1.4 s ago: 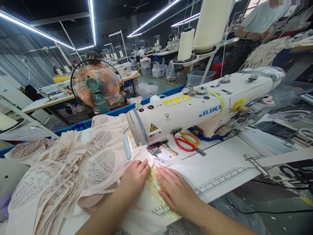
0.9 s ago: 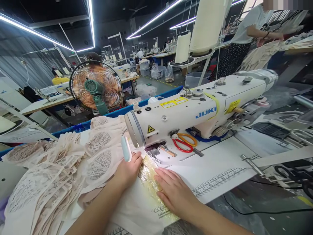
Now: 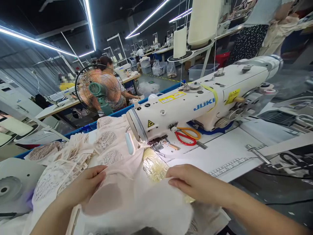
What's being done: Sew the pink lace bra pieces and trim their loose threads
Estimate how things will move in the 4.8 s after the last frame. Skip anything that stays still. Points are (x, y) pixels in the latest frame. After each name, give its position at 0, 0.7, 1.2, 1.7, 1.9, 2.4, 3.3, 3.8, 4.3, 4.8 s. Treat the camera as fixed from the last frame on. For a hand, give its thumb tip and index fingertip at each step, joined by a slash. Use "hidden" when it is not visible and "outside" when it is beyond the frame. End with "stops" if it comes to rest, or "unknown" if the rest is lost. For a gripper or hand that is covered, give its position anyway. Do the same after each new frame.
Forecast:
pink lace bra piece: (128, 191) (120, 171) (118, 171) (120, 173) (120, 171) (120, 167) (117, 165) (114, 161) (111, 158) (113, 148)
left hand: (106, 171)/(110, 173) (146, 143)/(143, 145) (151, 167)/(153, 156) (154, 161)/(153, 152) (154, 160)/(153, 152) (151, 157)/(152, 150) (148, 158)/(153, 156) unknown
right hand: (170, 181)/(173, 189) (149, 178)/(145, 167) (151, 180)/(146, 169) (160, 175)/(154, 165) (161, 174)/(154, 166) (162, 172)/(156, 166) (162, 174)/(155, 164) (167, 188)/(158, 179) (189, 203)/(184, 203) (195, 215)/(189, 212)

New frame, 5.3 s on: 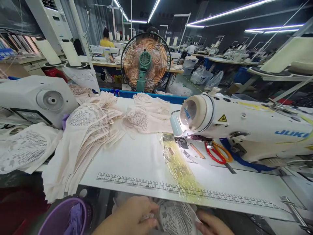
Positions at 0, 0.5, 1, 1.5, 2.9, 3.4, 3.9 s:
pink lace bra piece: (175, 219) (177, 206) (147, 155) (146, 152) (149, 147) (150, 145) (151, 147)
left hand: (153, 226)/(160, 215) (151, 200)/(160, 181) (128, 133)/(126, 125) (178, 159)/(175, 149) (170, 155)/(174, 154) (166, 149)/(174, 149) (163, 141)/(170, 141)
right hand: (193, 220)/(197, 232) (222, 206)/(228, 218) (177, 152)/(173, 154) (180, 162)/(173, 153) (180, 169)/(173, 157) (181, 170)/(175, 159) (181, 170)/(174, 160)

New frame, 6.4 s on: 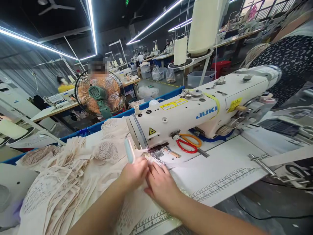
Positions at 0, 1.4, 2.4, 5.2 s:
pink lace bra piece: (116, 191) (124, 194) (121, 183) (112, 161)
left hand: (146, 165)/(148, 163) (153, 175)/(152, 160) (154, 177)/(156, 168) outside
right hand: (143, 189)/(145, 173) (163, 188)/(158, 178) (162, 187)/(157, 172) unknown

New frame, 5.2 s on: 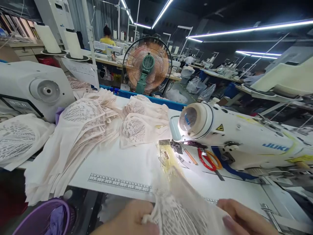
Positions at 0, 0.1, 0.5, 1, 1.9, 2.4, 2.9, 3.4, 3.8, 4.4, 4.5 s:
pink lace bra piece: (182, 212) (175, 209) (147, 164) (141, 159) (141, 155) (140, 154) (139, 153) (141, 150) (143, 147) (138, 145) (139, 145)
left hand: (162, 230)/(159, 230) (152, 210)/(147, 212) (135, 144)/(128, 149) (152, 146)/(153, 148) (174, 159)/(171, 153) (175, 154)/(172, 149) (172, 151)/(171, 146) (168, 160)/(175, 157) (168, 155)/(173, 156) (160, 145)/(166, 145) (160, 144)/(166, 143)

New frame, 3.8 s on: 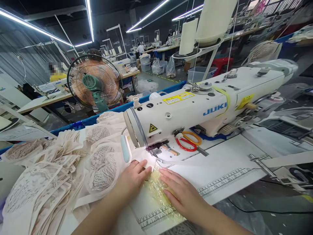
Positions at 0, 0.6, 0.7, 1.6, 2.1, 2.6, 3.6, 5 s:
pink lace bra piece: (112, 185) (112, 181) (113, 181) (115, 193) (117, 191) (114, 192) (116, 195) (118, 187)
left hand: (144, 174)/(150, 169) (137, 162)/(144, 157) (136, 161)/(143, 155) (92, 193)/(105, 179) (108, 161)/(109, 161) (136, 144)/(137, 145) (149, 167)/(150, 158) (148, 165)/(149, 156)
right hand: (167, 189)/(159, 179) (166, 188)/(158, 179) (167, 188)/(158, 179) (144, 228)/(144, 223) (156, 183)/(156, 187) (140, 186)/(135, 177) (154, 186)/(147, 178) (157, 180)/(149, 175)

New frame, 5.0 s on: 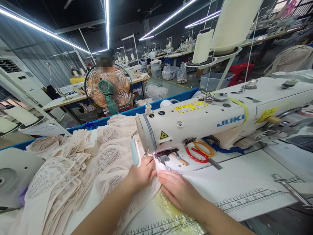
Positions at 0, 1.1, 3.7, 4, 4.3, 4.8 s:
pink lace bra piece: (124, 189) (119, 181) (116, 158) stops
pink lace bra piece: hidden hidden hidden outside (120, 211) (120, 198)
left hand: (156, 171)/(156, 161) (154, 171)/(158, 170) unknown
right hand: (164, 187)/(156, 182) (166, 180)/(160, 174) unknown

